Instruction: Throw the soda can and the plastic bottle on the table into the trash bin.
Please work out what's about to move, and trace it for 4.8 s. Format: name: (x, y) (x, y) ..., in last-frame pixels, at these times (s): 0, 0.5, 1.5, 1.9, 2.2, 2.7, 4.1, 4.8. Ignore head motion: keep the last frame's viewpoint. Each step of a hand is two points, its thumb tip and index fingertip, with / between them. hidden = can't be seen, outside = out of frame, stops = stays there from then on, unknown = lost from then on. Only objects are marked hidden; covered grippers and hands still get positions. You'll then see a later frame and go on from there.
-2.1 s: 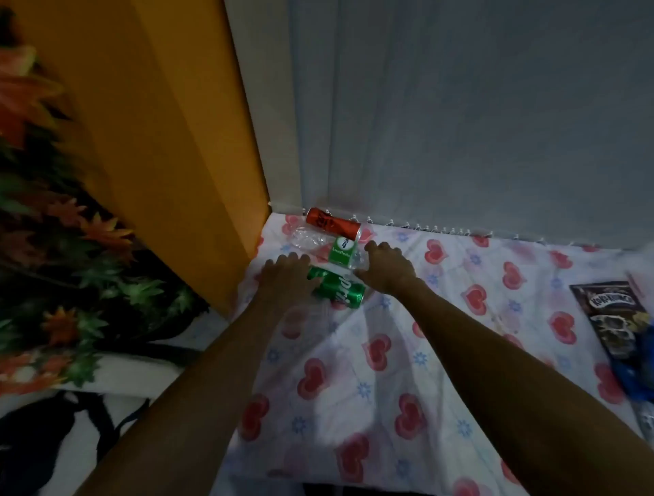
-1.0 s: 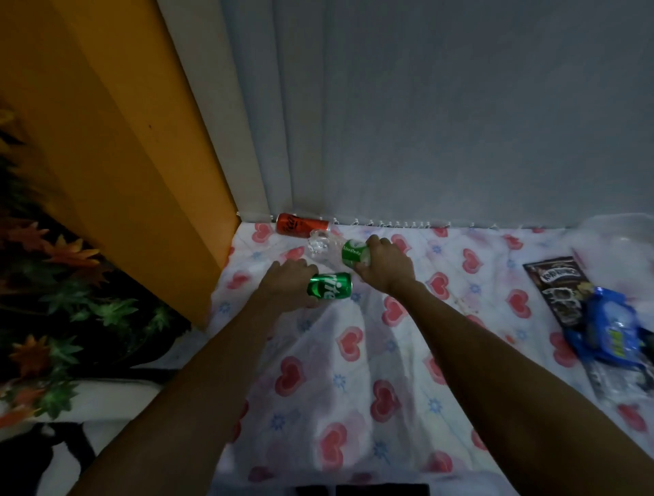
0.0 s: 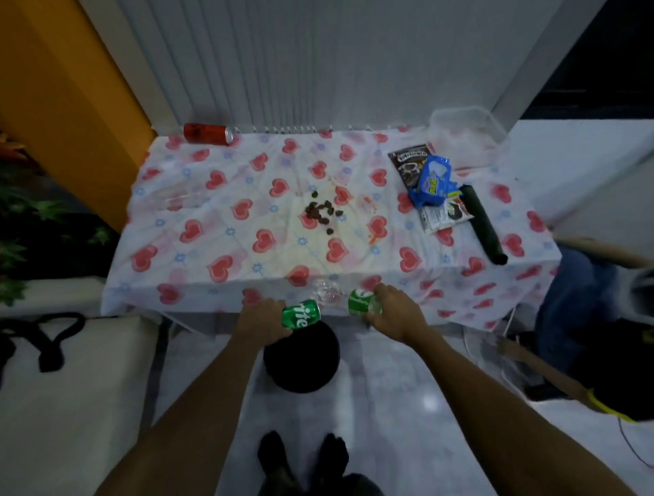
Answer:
green Sprite can: (298, 315) (297, 356) hidden hidden hidden hidden hidden hidden
clear plastic bottle with green label: (349, 299) (317, 364) (304, 341) stops
red soda can: (208, 134) (208, 134) (208, 134) (208, 134) (208, 134) (208, 134) (224, 139) (294, 266)
clear unlabeled plastic bottle: (172, 198) (172, 198) (172, 198) (172, 198) (172, 198) (172, 198) (193, 156) (245, 295)
left hand: (293, 333)/(283, 318) (303, 363)/(286, 372) (295, 334)/(279, 335) (284, 264)/(265, 265) (255, 214)/(233, 218) (215, 174)/(196, 169) (210, 175)/(204, 151) (270, 299)/(253, 264)
right hand: (356, 318)/(372, 300) (319, 368)/(336, 376) (311, 341)/(322, 341) (298, 264)/(310, 263) (273, 210)/(287, 207) (237, 156)/(246, 155) (230, 146)/(240, 135) (296, 282)/(312, 273)

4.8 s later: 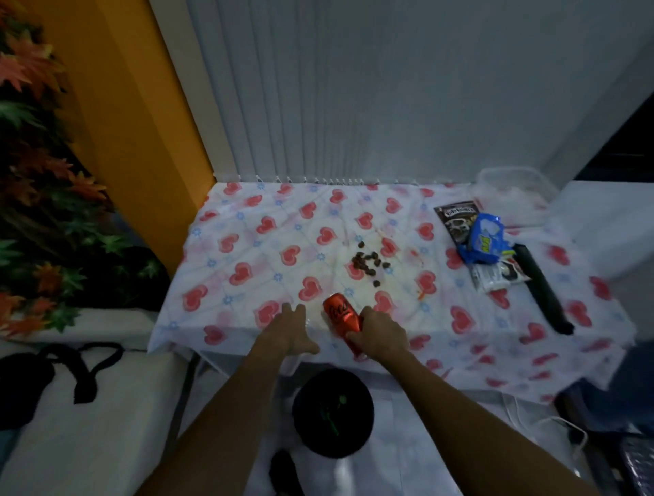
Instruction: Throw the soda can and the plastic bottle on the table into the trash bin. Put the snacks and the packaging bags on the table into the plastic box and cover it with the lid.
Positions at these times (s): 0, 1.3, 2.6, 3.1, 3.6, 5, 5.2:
red soda can: (345, 321) (358, 408) hidden hidden hidden hidden hidden
clear unlabeled plastic bottle: (294, 348) (330, 412) hidden hidden hidden hidden hidden
blue snack packets: (485, 239) (485, 239) (485, 239) (493, 237) (481, 244) (521, 201) (513, 208)
left hand: (319, 355)/(302, 314) (346, 362)/(332, 334) (526, 233)/(504, 205) (514, 238)/(492, 213) (501, 246)/(488, 211) (517, 201)/(520, 176) (508, 208)/(511, 182)
right hand: (348, 339)/(363, 330) (369, 357)/(386, 352) (560, 246)/(574, 241) (525, 242)/(534, 236) (499, 255)/(502, 237) (538, 212)/(534, 205) (532, 218)/(526, 212)

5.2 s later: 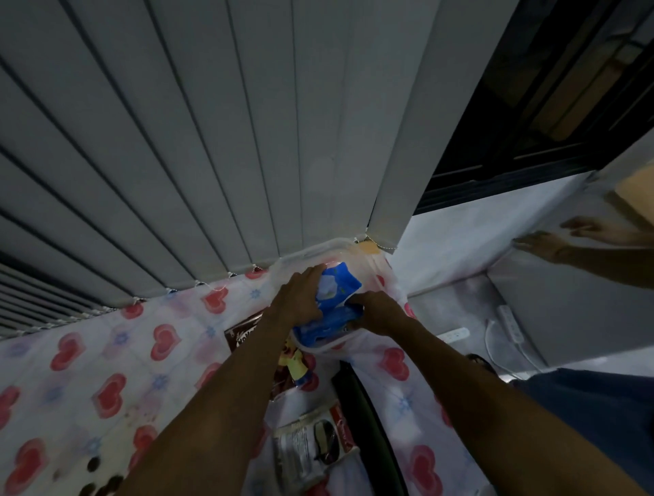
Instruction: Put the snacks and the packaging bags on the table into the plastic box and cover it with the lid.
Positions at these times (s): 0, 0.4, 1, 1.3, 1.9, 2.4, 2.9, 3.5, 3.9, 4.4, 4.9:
blue snack packets: (332, 303) (331, 311) (310, 314) (325, 316) stops
white and red snack packet: (314, 444) (314, 444) (314, 444) (314, 444) (319, 446) (318, 433) (328, 275) (319, 273) (314, 276) (320, 273) (320, 273)
brown Koko Krunch bag: (272, 353) (272, 353) (272, 353) (272, 353) (272, 353) (272, 353) (272, 353) (272, 353) (272, 353) (272, 353) (259, 358)
left hand: (318, 317)/(321, 266) (318, 317)/(324, 274) (294, 316)/(291, 288) (274, 364)/(267, 339) outside/(309, 422) (308, 461)/(293, 402) (321, 305)/(300, 266) (306, 289)/(305, 270) (311, 298)/(311, 281) (261, 307)/(252, 290) (257, 381)/(235, 367)
right hand: (353, 322)/(349, 306) (351, 332)/(345, 314) (322, 321)/(328, 305) (282, 379)/(285, 367) (317, 432)/(338, 406) (322, 423)/(337, 406) (336, 268)/(340, 262) (328, 282)/(322, 271) (323, 299)/(318, 275) (274, 311)/(270, 296) (269, 383)/(295, 372)

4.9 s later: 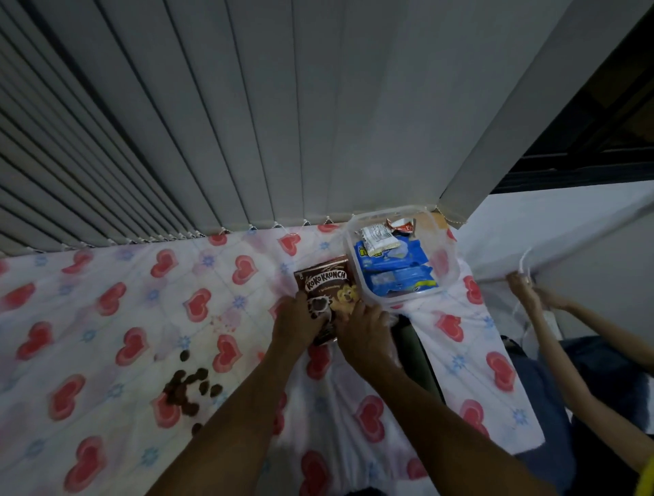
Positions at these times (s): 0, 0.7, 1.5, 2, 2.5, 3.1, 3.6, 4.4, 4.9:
brown Koko Krunch bag: (329, 297) (319, 260) (401, 246) (406, 246) (399, 254) stops
clear plastic box: (401, 255) (401, 255) (401, 255) (401, 255) (404, 255) (401, 255) (397, 255) (400, 255) (379, 253)
clear plastic lid: hidden hidden hidden hidden hidden hidden hidden (437, 260) (410, 260)
left hand: (328, 314)/(307, 301) (318, 287)/(309, 280) (396, 267)/(386, 255) (396, 264)/(383, 252) (372, 254)/(351, 241) (346, 259)/(327, 271) (291, 260)/(273, 269) (356, 257)/(355, 264) (324, 262)/(324, 271)
right hand: (342, 316)/(360, 315) (329, 290)/(353, 265) (404, 272)/(412, 260) (404, 271)/(412, 264) (463, 247)/(464, 245) (449, 245)/(453, 239) (405, 229)/(421, 223) (453, 262)/(446, 270) (449, 266)/(451, 270)

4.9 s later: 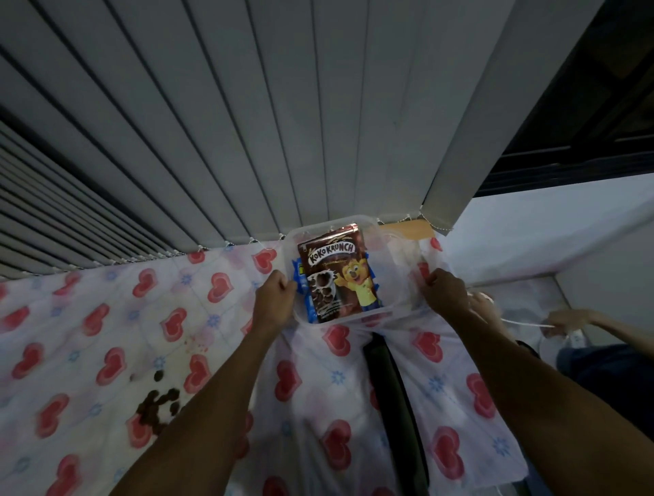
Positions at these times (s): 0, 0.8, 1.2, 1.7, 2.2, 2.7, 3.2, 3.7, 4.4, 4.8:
clear plastic box: (342, 272) (359, 281) (359, 284) (359, 284) (359, 284) (354, 282) (352, 279) (353, 280) (365, 262) (364, 256)
clear plastic lid: (386, 274) (439, 225) (362, 212) (353, 206) (362, 264) (352, 273) (353, 275) (354, 275) (365, 257) (363, 252)
left hand: (288, 282)/(287, 292) (308, 283)/(302, 289) (289, 204)/(322, 221) (311, 217)/(330, 220) (314, 286)/(314, 237) (316, 267)/(299, 245) (316, 269)/(301, 246) (315, 269)/(302, 249) (327, 247)/(316, 227) (329, 240)/(316, 222)
right hand: (426, 280)/(430, 283) (513, 221)/(507, 218) (432, 211)/(428, 200) (432, 203)/(421, 195) (403, 233)/(395, 233) (393, 241)/(391, 242) (390, 252)/(396, 238) (395, 248)/(398, 234) (407, 235)/(410, 221) (407, 226)/(409, 214)

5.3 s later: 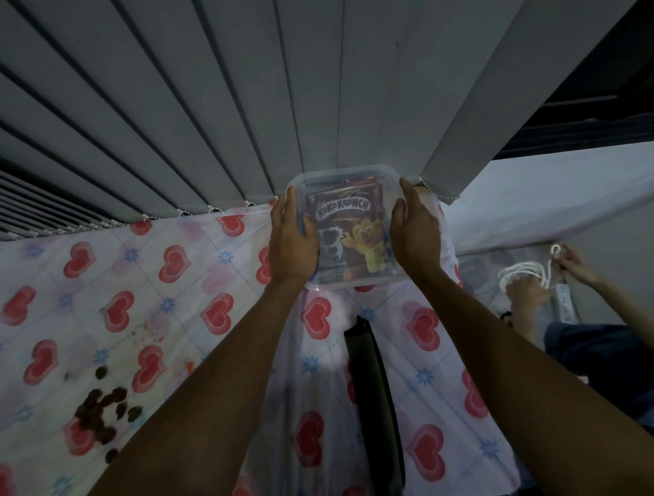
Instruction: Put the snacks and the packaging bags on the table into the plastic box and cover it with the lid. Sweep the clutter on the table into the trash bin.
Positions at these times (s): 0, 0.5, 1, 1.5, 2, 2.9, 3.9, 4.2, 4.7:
round black trash bin: hidden hidden hidden outside outside outside outside (196, 494) outside
left hand: (305, 215)/(288, 189) (305, 213)/(288, 188) (302, 235)/(283, 210) (228, 349)/(212, 320) outside/(123, 459) outside outside outside outside
right hand: (404, 198)/(409, 178) (404, 197)/(410, 179) (396, 218)/(416, 195) (360, 338)/(385, 335) (334, 461)/(365, 445) outside outside/(244, 488) outside outside

